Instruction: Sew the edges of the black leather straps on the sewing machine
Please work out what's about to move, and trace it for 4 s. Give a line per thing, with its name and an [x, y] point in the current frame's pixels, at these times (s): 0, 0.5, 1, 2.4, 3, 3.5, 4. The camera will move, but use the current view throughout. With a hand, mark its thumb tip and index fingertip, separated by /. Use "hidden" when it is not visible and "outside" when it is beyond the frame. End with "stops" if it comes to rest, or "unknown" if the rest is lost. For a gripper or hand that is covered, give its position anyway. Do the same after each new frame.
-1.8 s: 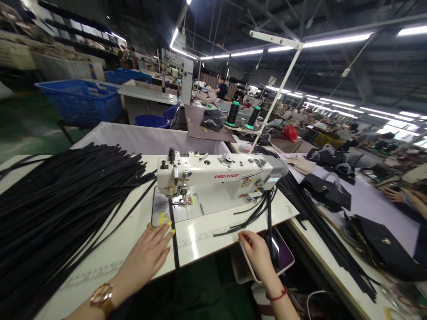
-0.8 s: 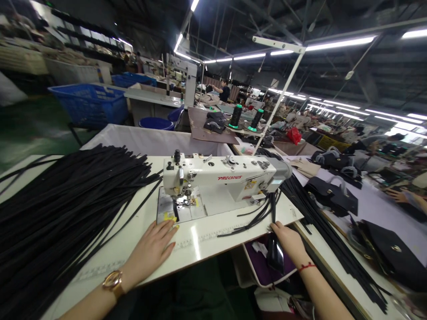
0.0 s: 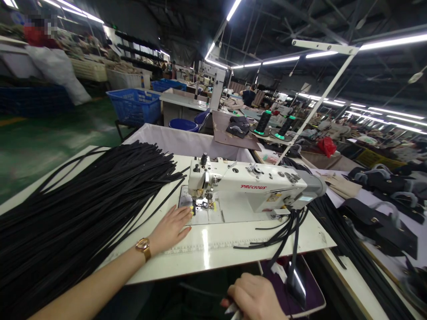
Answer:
black leather strap: [194, 207] [193, 205] [194, 203] [195, 160] [195, 160] [190, 177] [184, 197]
black leather strap: [270, 265] [172, 301] [185, 251] [196, 256] [197, 255] [196, 229] [196, 211]
small thread snips: [233, 310] [215, 288] [200, 271] [200, 224] [202, 229] [203, 248] [190, 224]
right hand: [226, 295]/[231, 297] [181, 313]/[184, 308] [196, 271]/[189, 269] [195, 226]/[190, 227] [198, 230]/[193, 223] [201, 247]/[194, 238] [190, 211]/[185, 215]

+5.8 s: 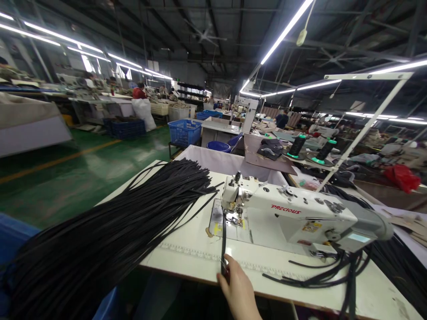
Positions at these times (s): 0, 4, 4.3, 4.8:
black leather strap: [224, 240] [223, 245] [224, 248] [223, 249]
small thread snips: [227, 269] hidden [229, 288] [228, 288]

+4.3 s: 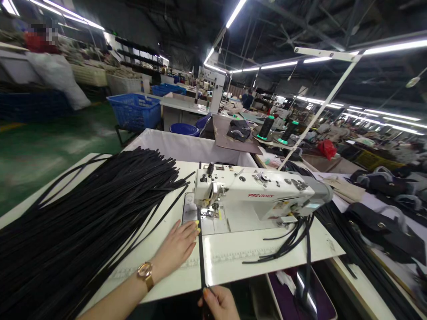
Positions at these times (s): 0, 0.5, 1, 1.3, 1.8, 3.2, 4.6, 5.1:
black leather strap: [202, 249] [201, 251] [201, 252] [200, 245] [200, 226] hidden hidden [172, 187]
small thread snips: [210, 291] [210, 292] [209, 291] [208, 290] [217, 277] [214, 257] stops
right hand: [205, 286]/[198, 305] [204, 289]/[198, 308] [203, 288]/[195, 307] [203, 288]/[195, 306] [212, 274]/[209, 291] [215, 260]/[210, 261] stops

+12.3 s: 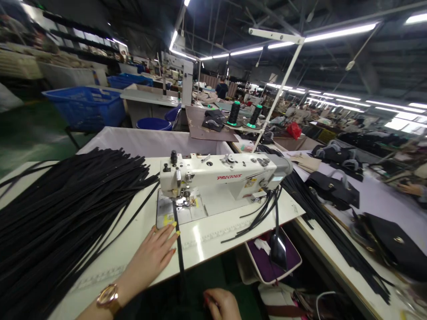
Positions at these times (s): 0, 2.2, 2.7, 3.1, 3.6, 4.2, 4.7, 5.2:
black leather strap: [179, 242] [173, 203] [166, 163] [166, 162] [167, 158] [166, 163] [164, 165] [163, 167]
black leather strap: hidden [175, 282] [179, 239] [180, 235] [180, 238] [180, 242] stops
small thread snips: [209, 298] [192, 294] [190, 244] [187, 221] [183, 215] [184, 215] [180, 203] [181, 205]
left hand: [173, 250]/[179, 235] [174, 227]/[178, 213] [172, 226]/[176, 212] [167, 221]/[173, 212] stops
right hand: [208, 300]/[202, 301] [184, 297]/[176, 278] [182, 239]/[179, 231] [179, 224]/[176, 217] [175, 220]/[168, 218] [180, 214]/[178, 213] [179, 203]/[179, 203] [180, 204]/[181, 204]

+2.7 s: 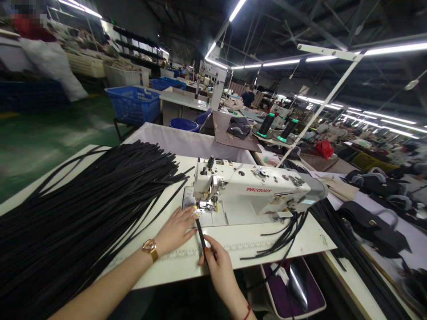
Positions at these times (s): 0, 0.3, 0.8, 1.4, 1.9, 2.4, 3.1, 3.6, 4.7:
black leather strap: [198, 165] [198, 165] [199, 161] [197, 165] [195, 167] [195, 169] [191, 173] stops
small thread snips: [213, 252] [211, 227] [208, 219] [209, 221] [204, 206] [206, 209] [202, 207] [199, 232] [205, 212]
left hand: [195, 228]/[200, 215] [192, 223]/[197, 215] [193, 224]/[199, 214] [194, 224]/[199, 214] [192, 224]/[198, 214] [193, 224]/[198, 214] [192, 225]/[197, 215] [191, 225]/[197, 216] [189, 220]/[196, 212]
right hand: [207, 245]/[203, 235] [204, 229]/[200, 220] [200, 223]/[194, 220] [205, 218]/[203, 216] [204, 207]/[203, 206] [205, 208]/[205, 208] [200, 207]/[198, 204] [197, 230]/[195, 228] [200, 209]/[200, 203]

